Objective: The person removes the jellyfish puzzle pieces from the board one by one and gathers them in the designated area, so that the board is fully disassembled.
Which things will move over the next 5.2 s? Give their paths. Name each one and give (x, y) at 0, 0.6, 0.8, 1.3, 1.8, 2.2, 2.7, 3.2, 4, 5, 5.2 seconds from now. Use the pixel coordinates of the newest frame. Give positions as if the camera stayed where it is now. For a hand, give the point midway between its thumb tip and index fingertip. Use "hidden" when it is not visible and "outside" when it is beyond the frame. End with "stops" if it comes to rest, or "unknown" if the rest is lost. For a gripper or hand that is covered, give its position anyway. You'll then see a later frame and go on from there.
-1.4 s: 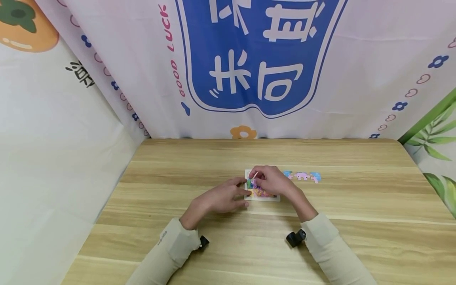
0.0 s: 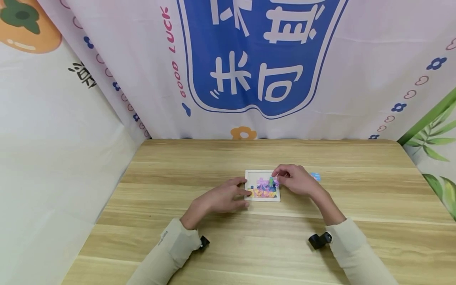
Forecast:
green and pink puzzle piece: (274, 183) (284, 182) (287, 183) (290, 183) (289, 185) stops
right hand: (269, 178) (278, 178) (281, 178) (286, 179) (284, 181) (283, 182) (282, 184) (282, 185) (281, 184) (260, 183) (258, 184)

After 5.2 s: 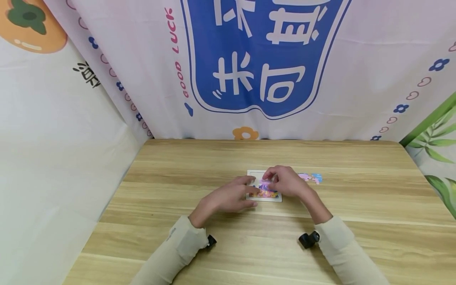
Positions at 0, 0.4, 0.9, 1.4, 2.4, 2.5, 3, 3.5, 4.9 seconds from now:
pink and purple puzzle piece: (264, 185) (264, 186) (265, 186) (263, 183) (266, 182) (268, 182) (279, 183) (291, 183) (304, 187)
right hand: (260, 184) (258, 186) (258, 185) (257, 184) (260, 178) (261, 178) (273, 177) (284, 177) (299, 182)

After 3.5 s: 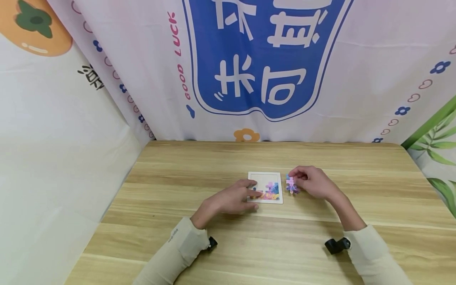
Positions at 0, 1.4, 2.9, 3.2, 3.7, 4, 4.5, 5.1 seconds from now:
pink and purple puzzle piece: (292, 184) (305, 188) stops
right hand: (285, 179) (300, 184) (297, 186) (289, 184) (278, 183) (273, 184) (269, 185) (269, 186)

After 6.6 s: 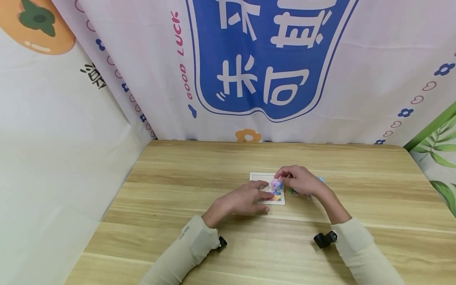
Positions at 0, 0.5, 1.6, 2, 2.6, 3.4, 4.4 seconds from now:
pink and blue puzzle piece: (276, 185) (285, 186) (310, 187) (318, 188) (324, 190) stops
right hand: (271, 179) (277, 180) (303, 182) (311, 183) (317, 185) (317, 188) (316, 190)

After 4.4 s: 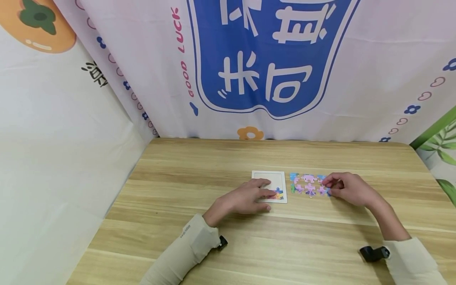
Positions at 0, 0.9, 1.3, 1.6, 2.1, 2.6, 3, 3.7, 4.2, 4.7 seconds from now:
right hand: (319, 189) (313, 187) (304, 184) (292, 181) (268, 182) (255, 187) (253, 193) stops

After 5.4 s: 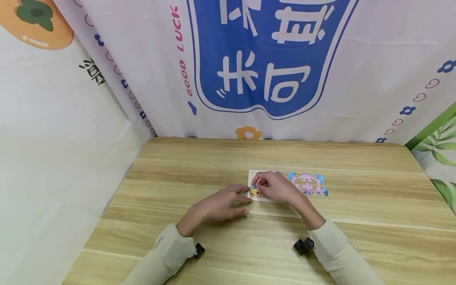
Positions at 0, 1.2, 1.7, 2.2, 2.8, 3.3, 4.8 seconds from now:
yellow corner puzzle piece with blue tab: (255, 192) (282, 194) (289, 199) (294, 202) (294, 201) (294, 202) hidden
right hand: (250, 187) (276, 186) (282, 190) (288, 194) (287, 199) (288, 199) (260, 191)

